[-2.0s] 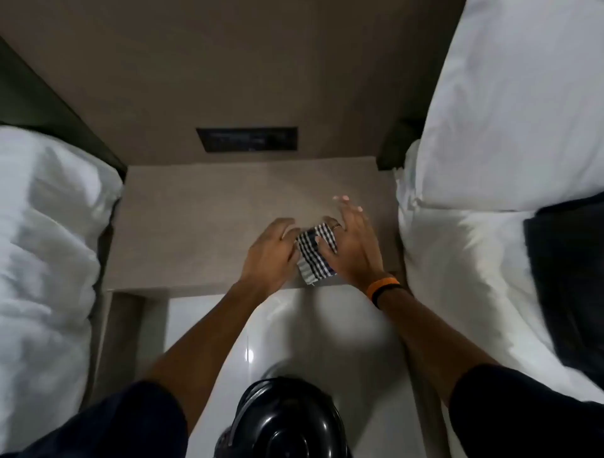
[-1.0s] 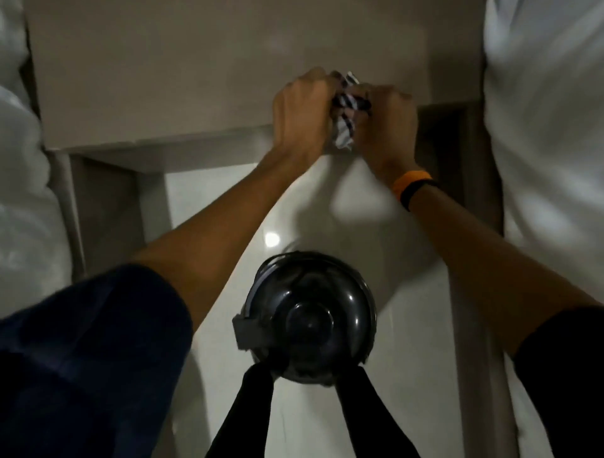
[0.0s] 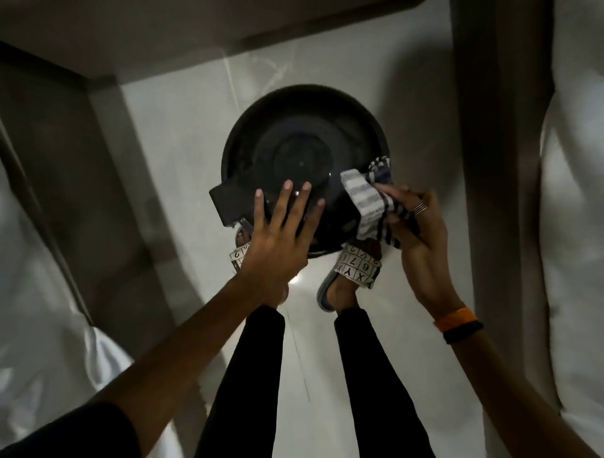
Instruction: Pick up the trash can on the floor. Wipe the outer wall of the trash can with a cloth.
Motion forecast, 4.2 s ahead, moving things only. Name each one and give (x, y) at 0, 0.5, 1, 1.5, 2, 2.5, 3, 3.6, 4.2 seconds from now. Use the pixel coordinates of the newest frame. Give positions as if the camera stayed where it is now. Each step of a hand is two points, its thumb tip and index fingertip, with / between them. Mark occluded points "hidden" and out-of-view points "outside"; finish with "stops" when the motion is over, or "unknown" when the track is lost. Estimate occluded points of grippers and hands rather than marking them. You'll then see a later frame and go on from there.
black and white checkered cloth: (370, 201) (386, 150) (313, 142) (315, 172) (325, 171) (364, 169) (375, 174) (356, 176) (328, 190)
dark pedal trash can with black lid: (304, 170) (314, 122) (309, 172) (293, 188) (306, 183) (320, 158) (337, 148) (326, 127) (323, 144)
left hand: (301, 246)/(312, 200) (271, 132)/(269, 68) (270, 150)/(286, 108) (273, 160)/(282, 134) (266, 153)/(264, 123) (270, 134)/(259, 121) (285, 131)/(276, 104) (286, 190)/(301, 140) (289, 169)/(269, 129)
right hand: (391, 214)/(383, 190) (387, 158)/(383, 142) (310, 137)/(307, 143) (305, 174)/(324, 146) (318, 165)/(335, 136) (337, 177)/(353, 150) (353, 178)/(372, 154) (358, 169)/(382, 159) (309, 203)/(334, 177)

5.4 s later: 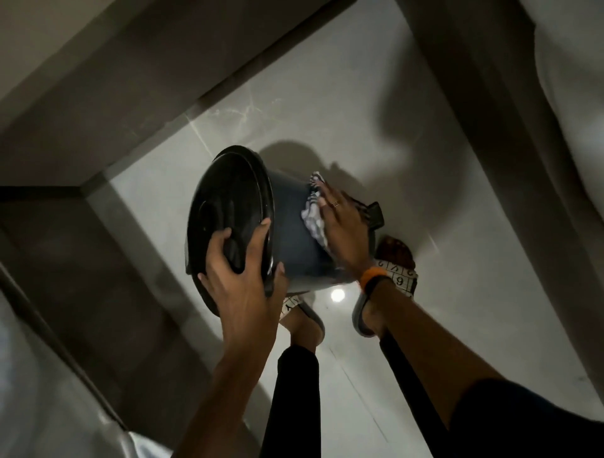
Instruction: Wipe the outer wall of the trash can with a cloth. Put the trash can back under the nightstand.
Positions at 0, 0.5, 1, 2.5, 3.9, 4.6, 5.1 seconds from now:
black and white checkered cloth: (316, 213) (325, 242) (309, 217) (297, 215) (316, 229) (348, 219) (395, 198)
dark pedal trash can with black lid: (276, 229) (270, 251) (274, 225) (287, 243) (270, 254) (285, 265) (300, 253)
left hand: (282, 267)/(267, 227) (288, 315)/(292, 279) (277, 211)/(260, 177) (271, 236)/(265, 203) (301, 297)/(250, 257) (369, 306)/(317, 264) (379, 279)/(325, 244)
right hand: (319, 200)/(317, 184) (334, 225)/(330, 207) (304, 213)/(306, 181) (304, 214)/(301, 188) (322, 212)/(314, 200) (351, 220)/(343, 222) (397, 171)/(379, 172)

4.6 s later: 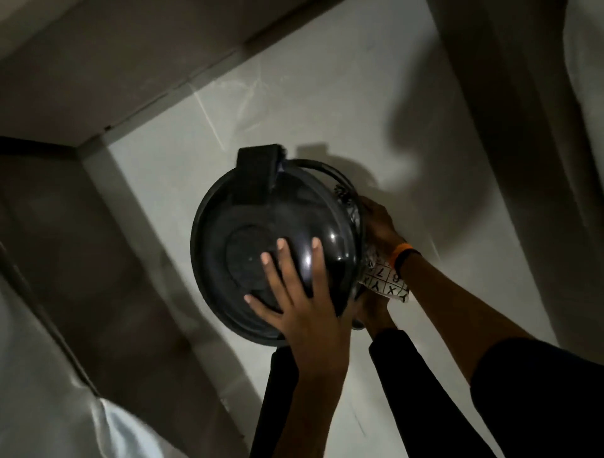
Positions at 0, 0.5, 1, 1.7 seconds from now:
black and white checkered cloth: (347, 203) (398, 178) outside outside
dark pedal trash can with black lid: (278, 247) (295, 237) (307, 241) (307, 241)
left hand: (359, 290)/(309, 240) (372, 260)/(320, 219) outside outside
right hand: (351, 203)/(342, 206) (403, 148)/(384, 148) outside outside

